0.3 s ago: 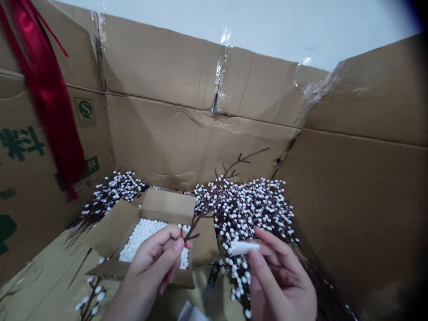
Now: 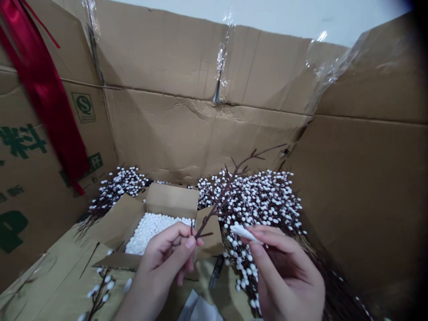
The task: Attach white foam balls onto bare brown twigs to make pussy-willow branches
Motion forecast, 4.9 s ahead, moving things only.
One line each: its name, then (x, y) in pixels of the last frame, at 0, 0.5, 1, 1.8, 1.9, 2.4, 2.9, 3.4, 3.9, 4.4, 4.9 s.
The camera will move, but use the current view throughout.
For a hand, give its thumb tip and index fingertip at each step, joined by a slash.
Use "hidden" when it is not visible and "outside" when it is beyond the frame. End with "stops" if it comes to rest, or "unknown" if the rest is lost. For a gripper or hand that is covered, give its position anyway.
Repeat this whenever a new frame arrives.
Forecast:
bare brown twig: (224, 191) (217, 192) (222, 198) (226, 194) (225, 192) (226, 195) (230, 195) (228, 194) (228, 193) (239, 201) (227, 197)
small folded white paper strip: (244, 233) (240, 233) (239, 233) (234, 239) (244, 236) (239, 233) (231, 240) (227, 241) (252, 234) (253, 229) (267, 227)
left hand: (196, 232)/(195, 252) (192, 235)/(197, 243) (194, 233)/(202, 243) (198, 236)/(202, 252) (197, 236)/(201, 252) (196, 236)/(200, 252) (198, 239)/(202, 254) (196, 238)/(200, 251) (196, 236)/(201, 254) (201, 243)/(203, 269) (195, 238)/(199, 256)
right hand: (249, 242)/(255, 238) (243, 243)/(247, 242) (237, 240)/(242, 232) (236, 244)/(238, 244) (241, 242)/(245, 242) (240, 235)/(241, 232) (236, 248)/(242, 248) (231, 250)/(236, 248) (250, 242)/(261, 237) (253, 232)/(254, 230) (262, 233)/(269, 225)

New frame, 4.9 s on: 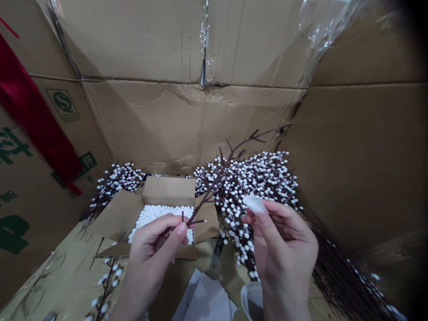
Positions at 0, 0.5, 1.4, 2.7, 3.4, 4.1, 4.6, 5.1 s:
bare brown twig: (216, 181) (239, 200) (235, 198) (236, 204) (236, 206) (230, 202) (236, 210) (236, 204)
small folded white paper strip: (255, 205) (267, 202) (286, 193) (281, 194) (284, 194) (285, 194) stops
left hand: (185, 223)/(191, 239) (197, 233)/(204, 252) (196, 228)/(190, 258) (197, 230)/(189, 254) (198, 230)/(189, 253) (195, 229)/(193, 248) (197, 233)/(194, 252) (196, 231)/(199, 243)
right hand: (250, 211)/(256, 203) (270, 205)/(276, 202) (290, 198)/(294, 193) (285, 198)/(290, 195) (286, 198)/(288, 195) (287, 200)/(296, 198) (288, 199)/(295, 199) (290, 201)/(300, 200)

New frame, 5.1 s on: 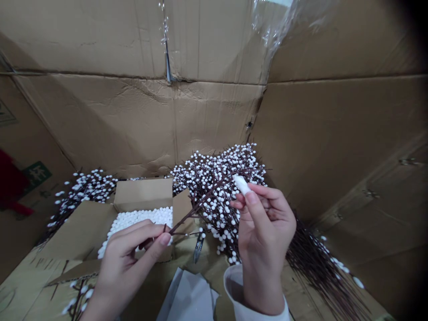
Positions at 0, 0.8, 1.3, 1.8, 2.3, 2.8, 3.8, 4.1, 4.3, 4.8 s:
bare brown twig: (204, 199) (199, 197) (200, 199) (201, 199) (195, 194) (201, 200) (196, 195) (196, 196) (196, 198) (199, 202)
small folded white paper strip: (241, 185) (238, 185) (239, 191) (240, 189) (241, 193) (243, 192) (239, 186) (240, 188) (239, 189) (231, 192)
left hand: (165, 233)/(168, 245) (160, 230)/(163, 245) (162, 231)/(164, 245) (162, 232)/(165, 245) (156, 230)/(158, 244) (159, 232)/(163, 246) (159, 229)/(163, 238) (161, 230)/(163, 240) (160, 230)/(161, 243) (155, 234)/(159, 243)
right hand: (244, 190)/(251, 187) (234, 192)/(243, 187) (236, 195)/(243, 192) (236, 194)/(246, 192) (236, 196)/(245, 194) (236, 195)/(247, 189) (243, 189)/(247, 192) (247, 189)/(249, 190) (248, 189)/(246, 192) (240, 193)/(239, 186)

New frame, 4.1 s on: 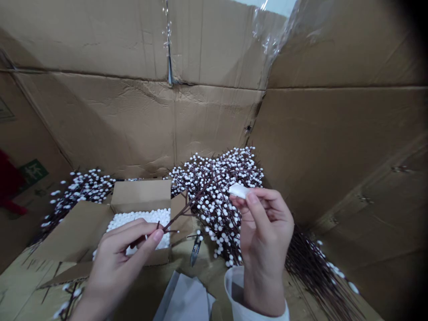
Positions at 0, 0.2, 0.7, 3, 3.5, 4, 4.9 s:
bare brown twig: (195, 198) (196, 200) (198, 204) hidden hidden (164, 198) (179, 203)
small folded white paper strip: (239, 191) (238, 192) (230, 194) (232, 194) (236, 194) (226, 189) (240, 192)
right hand: (246, 192)/(249, 193) (247, 191)/(245, 194) (239, 195)/(238, 189) (239, 202)/(240, 200) (241, 201)/(242, 199) (235, 194)/(232, 191) (243, 197)/(247, 197)

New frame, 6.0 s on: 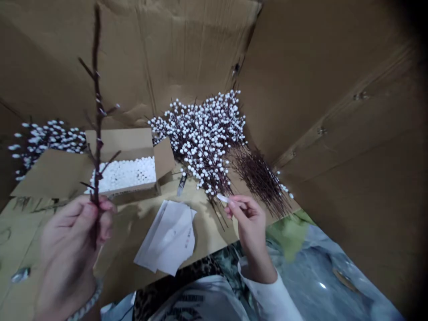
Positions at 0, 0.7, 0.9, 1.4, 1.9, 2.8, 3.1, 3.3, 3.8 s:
bare brown twig: (99, 129) (125, 211) (122, 217) (138, 213) (172, 218) (178, 216) stops
small folded white paper strip: (223, 199) (203, 237) (204, 236) (198, 233) (189, 233) (186, 235) (187, 232) (186, 232) (182, 243)
left hand: (103, 201)/(108, 208) (127, 249)/(131, 254) (126, 259)/(130, 264) (130, 263)/(136, 266) (152, 257)/(159, 255) stops
right hand: (229, 200)/(228, 200) (205, 239)/(205, 230) (210, 238)/(209, 235) (199, 237)/(200, 235) (194, 238)/(190, 235) (190, 236)/(185, 238) (191, 233)/(190, 236) (190, 235)/(187, 238) (186, 244)/(182, 247)

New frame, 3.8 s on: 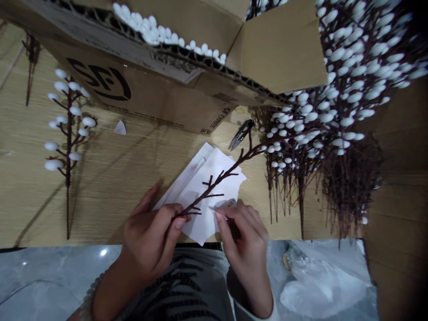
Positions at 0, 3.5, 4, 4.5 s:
bare brown twig: (227, 173) hidden (216, 214) (204, 209)
small folded white paper strip: (215, 210) (325, 219) (348, 206) (297, 200)
right hand: (221, 214)/(216, 216) (334, 225)/(349, 225) (391, 212)/(382, 219) (312, 203)/(305, 213)

